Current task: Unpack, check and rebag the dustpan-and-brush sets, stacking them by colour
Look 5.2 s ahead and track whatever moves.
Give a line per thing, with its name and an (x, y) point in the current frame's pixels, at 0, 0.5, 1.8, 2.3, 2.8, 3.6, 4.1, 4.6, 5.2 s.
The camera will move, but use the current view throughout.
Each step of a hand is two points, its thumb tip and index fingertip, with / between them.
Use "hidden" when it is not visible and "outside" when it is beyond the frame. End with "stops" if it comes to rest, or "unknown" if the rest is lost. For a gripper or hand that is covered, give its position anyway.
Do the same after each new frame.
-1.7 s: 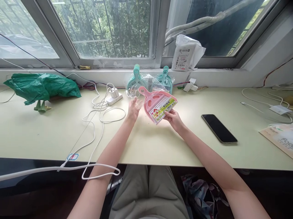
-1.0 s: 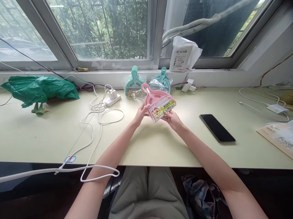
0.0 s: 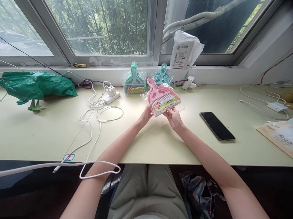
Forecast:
pink dustpan and brush set: (163, 99) (161, 100) (161, 99) (161, 99) (149, 100) (158, 103) (161, 103) (159, 101) (159, 85)
clear plastic bag: (161, 99) (160, 100) (160, 100) (161, 100) (149, 102) (157, 104) (161, 103) (159, 102) (159, 86)
left hand: (153, 103)/(158, 102) (156, 108)/(155, 102) (155, 109)/(152, 101) (156, 109)/(153, 101) (142, 106)/(143, 102) (151, 110)/(152, 103) (154, 112)/(153, 105) (146, 107)/(147, 109) (140, 105)/(142, 105)
right hand: (166, 107)/(166, 104) (165, 107)/(165, 105) (164, 108)/(164, 106) (165, 107)/(165, 106) (174, 105)/(173, 98) (169, 106)/(170, 104) (170, 108)/(172, 105) (167, 108)/(169, 103) (167, 94)/(167, 91)

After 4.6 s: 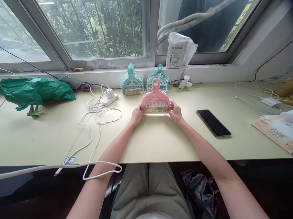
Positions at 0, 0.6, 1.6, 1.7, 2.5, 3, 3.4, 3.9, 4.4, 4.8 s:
pink dustpan and brush set: (156, 101) (156, 86) (159, 81) (159, 82) (159, 81) (160, 80) (159, 81) (157, 81) stops
clear plastic bag: (156, 102) (156, 87) (159, 81) (159, 82) (159, 82) (160, 81) (159, 81) (157, 82) stops
left hand: (144, 108)/(145, 110) (138, 106)/(140, 106) stops
right hand: (164, 108)/(166, 102) (164, 94)/(164, 91) (166, 88)/(171, 82) (165, 88)/(171, 82) (160, 88)/(171, 82) (160, 86)/(171, 82) (158, 88)/(169, 81) (158, 88)/(170, 80) (143, 93)/(146, 89) (141, 95)/(142, 94)

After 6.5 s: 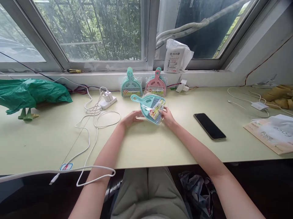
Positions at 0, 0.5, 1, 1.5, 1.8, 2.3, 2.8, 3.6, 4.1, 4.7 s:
teal dustpan: (152, 108) (152, 108) (156, 104) (152, 116) (153, 118) (151, 119) (150, 118) (151, 117) (151, 117) (152, 119)
teal brush with blue bristles: (152, 107) (153, 108) (156, 103) (151, 116) (152, 119) (150, 119) (149, 117) (150, 116) (150, 116) (148, 119)
yellow-green printed label card: (157, 110) (159, 110) (162, 106) (178, 103) (186, 107) stops
clear plastic bag: (149, 107) (139, 100) (118, 115) (114, 114) stops
left hand: (142, 112)/(146, 112) (133, 107)/(132, 108) (127, 102)/(129, 101) (142, 110)/(145, 111) (141, 113)/(144, 113) (141, 112)/(143, 113) (141, 111)/(143, 112) (141, 111)/(143, 112) (141, 111)/(143, 112) (143, 112)/(145, 113)
right hand: (157, 110)/(161, 108) (161, 110)/(161, 106) (165, 108)/(166, 104) (179, 105)/(176, 104) (171, 105)/(170, 104) (156, 96)/(154, 93) (158, 90)/(157, 87) (159, 92)/(158, 88) (160, 90)/(158, 87) (151, 113)/(150, 110)

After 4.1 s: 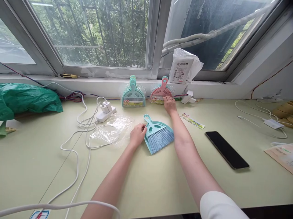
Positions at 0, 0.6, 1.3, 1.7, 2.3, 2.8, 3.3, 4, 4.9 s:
teal dustpan: (157, 135) (158, 138) (164, 146) (157, 140) (157, 140) (157, 140) (158, 140) (175, 136) (174, 137)
teal brush with blue bristles: (157, 134) (154, 137) (158, 140) (189, 126) (181, 135) (180, 134) (184, 134) (173, 136) (173, 137)
left hand: (146, 127)/(147, 128) (148, 128)/(150, 128) (154, 133)/(155, 133) (146, 130)/(147, 130) (144, 126)/(146, 126) (142, 125)/(142, 128) (146, 130)/(143, 136) (158, 141)/(162, 136) (155, 140)/(157, 140)
right hand: (165, 101)/(163, 98) (157, 129)/(155, 125) (162, 132)/(160, 136) (187, 118)/(177, 121) (185, 125)/(183, 126) (182, 126)/(183, 128) (181, 128)/(183, 128) (167, 136)/(166, 134) (167, 138)/(166, 136)

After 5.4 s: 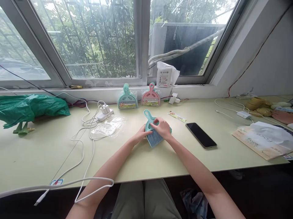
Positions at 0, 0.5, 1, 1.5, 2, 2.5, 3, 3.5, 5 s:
teal dustpan: (156, 131) (141, 120) (142, 121) (144, 121) (148, 123) (146, 118) (148, 119) (148, 118) (149, 122)
teal brush with blue bristles: (153, 130) (141, 120) (141, 121) (144, 121) (147, 122) (145, 117) (147, 118) (147, 117) (148, 121)
yellow-green printed label card: (178, 117) (163, 118) (159, 132) (157, 128) (151, 129) (150, 125) (152, 124) (152, 124) (155, 124)
clear plastic bag: (108, 127) (108, 127) (108, 127) (108, 127) (108, 127) (108, 127) (108, 127) (108, 127) (120, 126)
left hand: (154, 131)/(152, 123) (137, 120)/(135, 119) (138, 121)/(136, 120) (141, 120)/(139, 120) (149, 127)/(146, 121) (147, 125)/(142, 119) (147, 124)/(143, 119) (145, 121)/(143, 118) (128, 121)/(127, 122)
right hand: (152, 122)/(154, 123) (163, 123)/(162, 122) (158, 125)/(157, 121) (158, 121)/(159, 120) (153, 121)/(158, 122) (157, 117)/(157, 116) (153, 122)/(154, 119) (153, 122)/(154, 119) (155, 124)/(155, 119)

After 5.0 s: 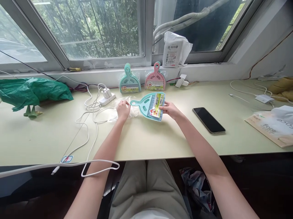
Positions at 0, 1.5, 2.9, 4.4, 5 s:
teal dustpan: (152, 106) (148, 102) (151, 99) (153, 97) (156, 96)
teal brush with blue bristles: (150, 105) (147, 101) (150, 98) (153, 96) (155, 95)
clear plastic bag: (121, 110) (134, 89) (148, 96) (152, 97) (155, 97)
left hand: (129, 105)/(129, 106) (134, 97)/(128, 97) (149, 105)/(146, 101) (150, 108)/(148, 102) (150, 109)/(147, 100)
right hand: (158, 108)/(158, 103) (153, 107)/(154, 105) (155, 106)/(157, 104) (156, 106)/(158, 102) (169, 98)/(162, 100)

